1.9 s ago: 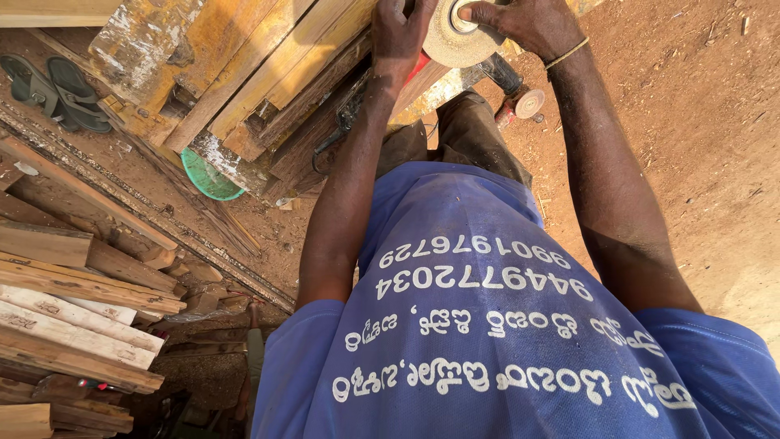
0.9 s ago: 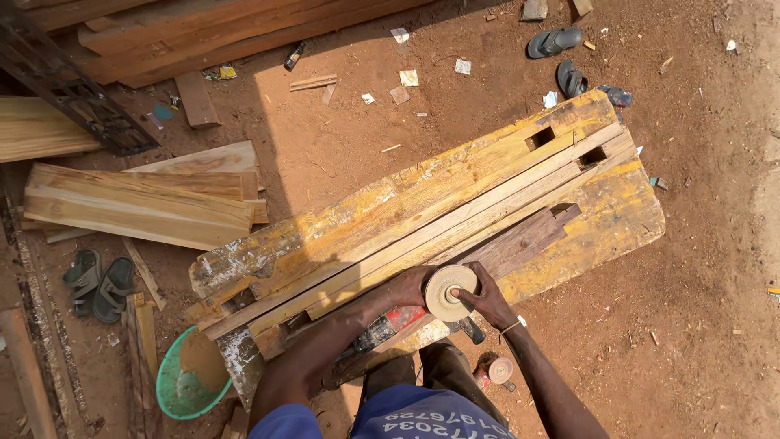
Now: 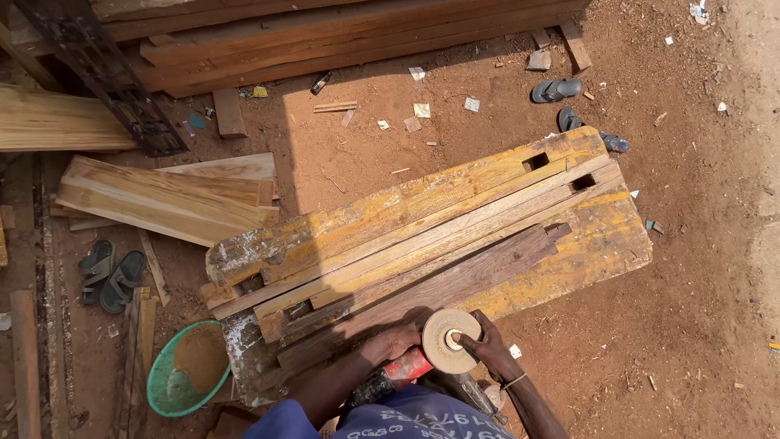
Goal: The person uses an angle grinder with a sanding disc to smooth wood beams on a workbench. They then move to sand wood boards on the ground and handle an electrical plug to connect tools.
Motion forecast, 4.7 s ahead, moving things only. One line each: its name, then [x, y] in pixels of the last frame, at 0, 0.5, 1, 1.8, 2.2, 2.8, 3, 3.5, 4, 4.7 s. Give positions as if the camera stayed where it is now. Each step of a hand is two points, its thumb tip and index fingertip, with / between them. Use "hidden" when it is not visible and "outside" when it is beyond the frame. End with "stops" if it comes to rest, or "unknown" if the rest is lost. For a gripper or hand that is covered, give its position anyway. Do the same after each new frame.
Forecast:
red angle grinder with sanding disc: [427, 356] [422, 366] [433, 352] [440, 356] [441, 357] [445, 359] [448, 360] stops
left hand: [437, 345]/[444, 332] [429, 358]/[440, 347] [437, 351]/[437, 332] [438, 350]/[445, 331] [439, 356]/[447, 333] [446, 354]/[451, 334] [447, 358]/[452, 336] [449, 356]/[456, 332] [448, 357]/[459, 335] [449, 359]/[462, 336]
right hand: [454, 336]/[460, 325] [451, 350]/[458, 338] [470, 328]/[480, 319] [474, 333]/[491, 320] [480, 331]/[494, 292] [476, 337]/[492, 318] [484, 325]/[499, 298] [478, 340]/[495, 317] [470, 344]/[484, 325] [485, 338]/[501, 325]

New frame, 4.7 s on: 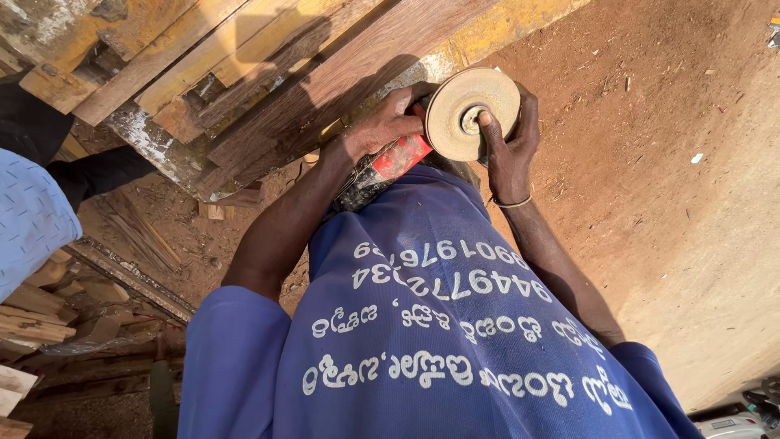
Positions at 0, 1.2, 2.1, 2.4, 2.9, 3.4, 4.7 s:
right hand: [479, 108]/[503, 78] [463, 139]/[487, 105] [451, 133]/[485, 98] [463, 140]/[478, 106] [458, 137]/[486, 104] [454, 135]/[484, 106] [459, 142]/[475, 110]

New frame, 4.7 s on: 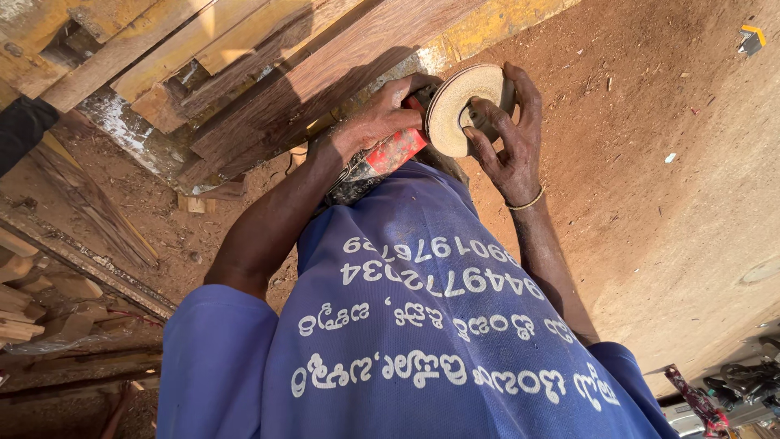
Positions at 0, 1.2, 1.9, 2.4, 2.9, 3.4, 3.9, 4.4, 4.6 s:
right hand: [458, 135]/[476, 103] [453, 128]/[488, 101] [458, 124]/[490, 108] [467, 117]/[487, 108] [457, 130]/[482, 106] [467, 144]/[476, 115] [482, 128]/[508, 116] [476, 130]/[488, 91] [488, 123]/[514, 94]

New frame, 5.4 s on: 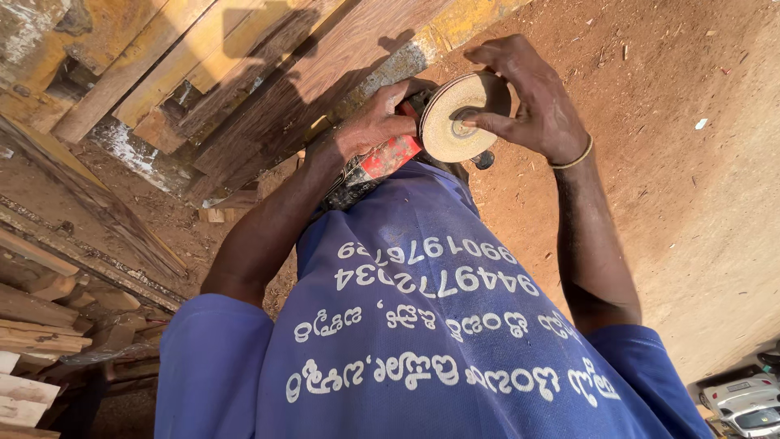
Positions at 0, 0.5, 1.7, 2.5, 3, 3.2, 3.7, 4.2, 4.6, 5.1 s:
red angle grinder with sanding disc: [420, 140] [423, 148] [423, 150] [426, 145] [421, 148] [420, 148] [427, 151] [427, 157] [431, 150] [432, 152]
left hand: [424, 127]/[438, 90] [418, 135]/[440, 98] [423, 137]/[437, 97] [430, 137]/[442, 99] [428, 135]/[441, 94] [420, 139]/[439, 97] [429, 143]/[450, 103] [431, 144]/[444, 106] [429, 140]/[440, 106] [433, 137]/[443, 102]
right hand: [466, 112]/[496, 37] [494, 103]/[511, 93] [468, 121]/[496, 93] [486, 114]/[507, 71] [459, 128]/[461, 93] [459, 125]/[464, 95] [471, 107]/[478, 99] [468, 156]/[456, 114] [494, 119]/[515, 72] [496, 115]/[504, 100]

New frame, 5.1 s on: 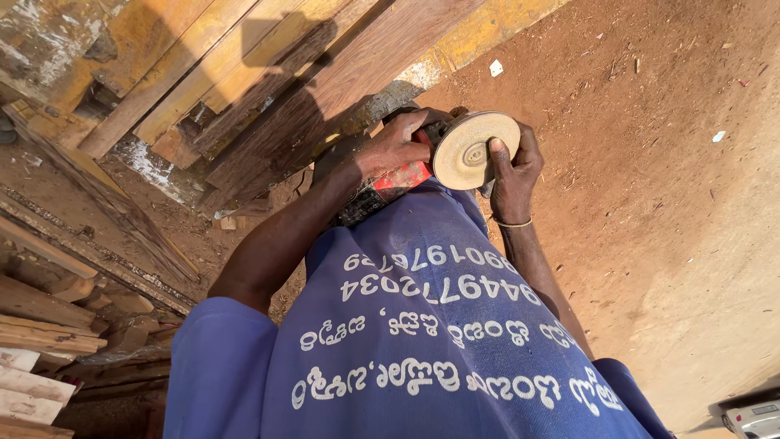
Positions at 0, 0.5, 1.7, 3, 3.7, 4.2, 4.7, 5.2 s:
red angle grinder with sanding disc: [433, 166] [426, 174] [427, 153] [424, 145] [420, 147] [420, 145] [406, 169] [420, 174]
left hand: [434, 151]/[445, 117] [434, 156]/[445, 130] [431, 133]/[431, 106] [428, 124]/[431, 101] [423, 126]/[431, 104] [422, 122]/[424, 93] [402, 154]/[418, 128] [414, 160]/[427, 131]
right hand: [494, 133]/[504, 117] [445, 154]/[453, 137] [432, 148]/[441, 126] [439, 127]/[438, 107] [439, 123]/[453, 113] [485, 94]/[476, 103] [436, 137]/[449, 131] [463, 135]/[465, 130]

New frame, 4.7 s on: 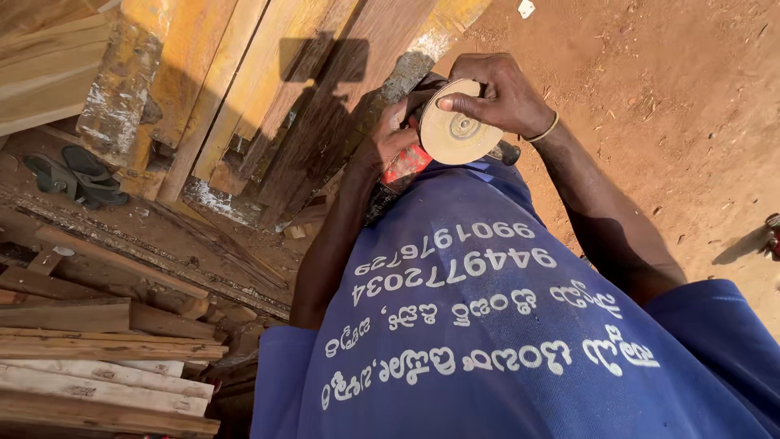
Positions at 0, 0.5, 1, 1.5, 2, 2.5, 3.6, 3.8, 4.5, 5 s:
red angle grinder with sanding disc: [429, 146] [441, 148] [451, 163] [439, 149] [430, 129] [436, 141] [431, 146] [423, 157] [405, 106] [526, 104]
left hand: [425, 131]/[436, 101] [435, 135]/[444, 101] [445, 150]/[464, 117] [428, 132]/[429, 105] [405, 103]/[410, 81] [424, 126]/[421, 94] [428, 130]/[438, 90] [420, 138]/[439, 99] [414, 167]/[394, 115] [517, 170]/[511, 106]
right hand: [444, 107]/[459, 96] [470, 98]/[475, 91] [468, 139]/[479, 114] [481, 91]/[491, 98] [464, 71]/[475, 37] [460, 75]/[480, 71] [455, 84]/[480, 88] [452, 95]/[477, 98] [606, 146]/[606, 116] [536, 243]/[534, 183]

